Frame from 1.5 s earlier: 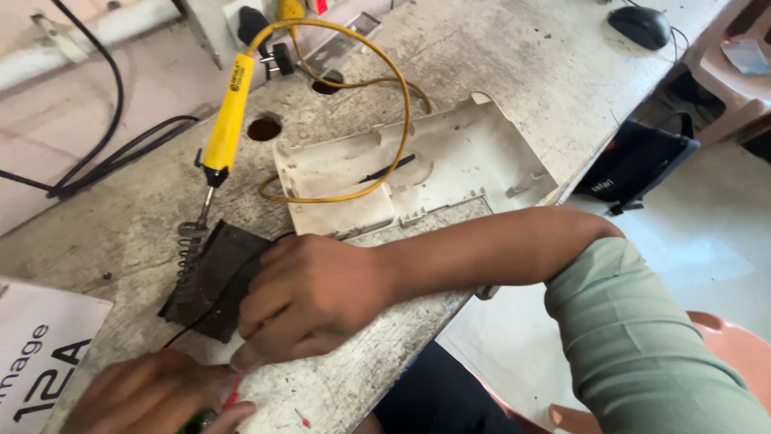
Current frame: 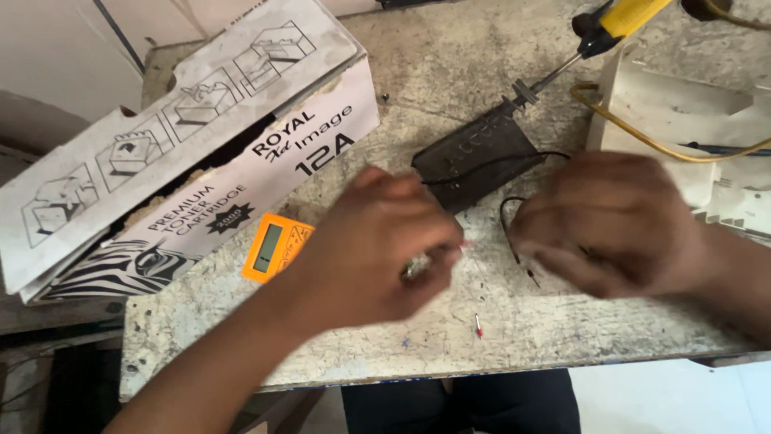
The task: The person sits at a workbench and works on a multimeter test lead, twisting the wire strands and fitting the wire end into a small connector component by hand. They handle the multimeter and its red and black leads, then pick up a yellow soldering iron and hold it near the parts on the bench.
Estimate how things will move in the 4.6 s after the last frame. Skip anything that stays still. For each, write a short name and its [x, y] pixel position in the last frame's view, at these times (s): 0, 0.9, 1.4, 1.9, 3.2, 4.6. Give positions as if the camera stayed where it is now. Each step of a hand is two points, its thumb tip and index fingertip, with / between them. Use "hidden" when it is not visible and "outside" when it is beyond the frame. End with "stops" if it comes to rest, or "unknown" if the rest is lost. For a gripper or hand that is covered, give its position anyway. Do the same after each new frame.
red test lead: [460, 246] [443, 310] stops
black test lead wire: [548, 153] [548, 153] [536, 156] [547, 154] [565, 157] [566, 158]
small black metal probe tip: [531, 276] [531, 276] [511, 269] [489, 262] [496, 266] [491, 255]
left hand: [449, 257]/[446, 258] [457, 300]/[428, 279] [459, 300]/[445, 277] [473, 288]/[485, 249] [485, 272]/[489, 260] [484, 260]/[483, 250]
right hand: [525, 245]/[530, 244] [565, 259]/[517, 249] [523, 256]/[521, 236] [518, 271]/[512, 250] [504, 277]/[511, 260] [515, 256]/[511, 242]

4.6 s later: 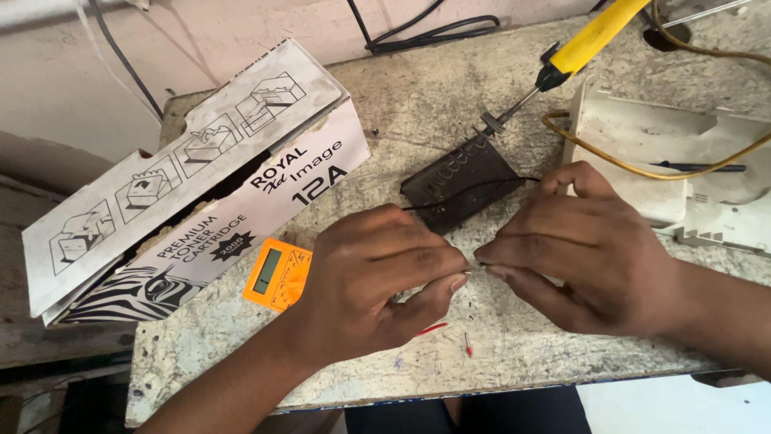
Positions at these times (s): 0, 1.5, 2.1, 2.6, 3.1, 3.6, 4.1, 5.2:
small black metal probe tip: [467, 271] [471, 265] [472, 269] [477, 262] [486, 273] [467, 255] [474, 262] [478, 267]
left hand: [463, 277]/[461, 267] [468, 278]/[464, 259] [465, 283]/[460, 263] [468, 277]/[466, 263] [477, 286]/[472, 272] [464, 271]/[458, 257] [442, 271]/[459, 262] [464, 277]/[468, 265]
right hand: [498, 275]/[492, 260] [504, 262]/[507, 241] [498, 264]/[501, 243] [493, 269]/[509, 265] [495, 278]/[519, 282] [521, 271]/[532, 270] [513, 260]/[519, 256] [501, 279]/[510, 263]

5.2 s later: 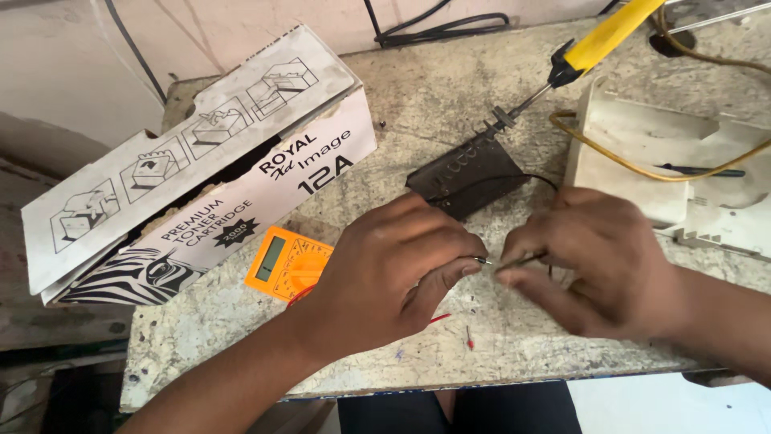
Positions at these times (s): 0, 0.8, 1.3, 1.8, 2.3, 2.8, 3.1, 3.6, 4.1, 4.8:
small black metal probe tip: [483, 260] [488, 263] [483, 268] [489, 273] [490, 272] [491, 272] [492, 275] [489, 273] [456, 282] [456, 282]
left hand: [471, 269]/[474, 258] [482, 279]/[487, 262] [473, 280]/[478, 263] [483, 288]/[480, 270] [487, 290]/[481, 270] [484, 284]/[482, 271] [482, 291]/[480, 272] [481, 286]/[481, 270] [487, 307]/[459, 261] [469, 280]/[480, 259]
right hand: [505, 273]/[516, 257] [503, 273]/[515, 263] [519, 268]/[522, 248] [510, 268]/[516, 254] [505, 268]/[513, 253] [506, 264]/[509, 246] [500, 262]/[509, 246] [512, 262]/[516, 243] [523, 246]/[507, 231] [503, 270]/[497, 251]

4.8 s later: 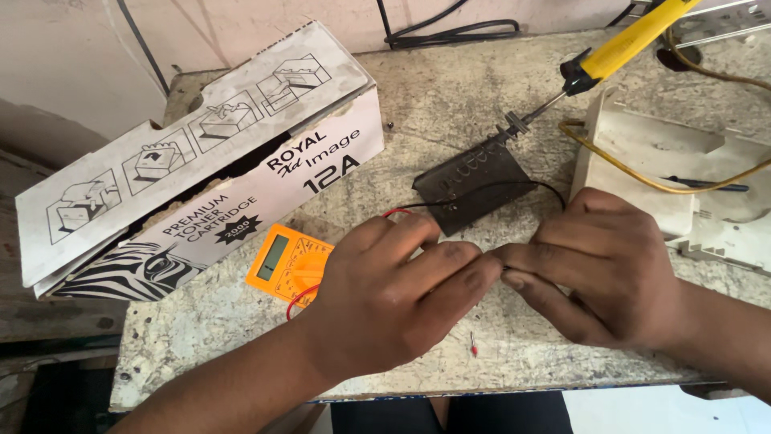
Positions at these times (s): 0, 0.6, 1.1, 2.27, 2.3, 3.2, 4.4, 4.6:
black test lead wire: [545, 186] [549, 183] [555, 169] [552, 167] [552, 167] [557, 167] stops
left hand: [476, 286]/[489, 265] [479, 278]/[476, 259] [485, 303]/[422, 286] [486, 289]/[471, 277] [487, 289]/[469, 277] [490, 300]/[488, 271] [511, 306]/[496, 262] [481, 294]/[487, 273]
right hand: [509, 277]/[505, 257] [507, 279]/[508, 264] [512, 274]/[521, 264] [506, 284]/[518, 282] [507, 283]/[519, 283] [504, 276]/[530, 285] [503, 281]/[532, 296] [502, 278]/[529, 296]

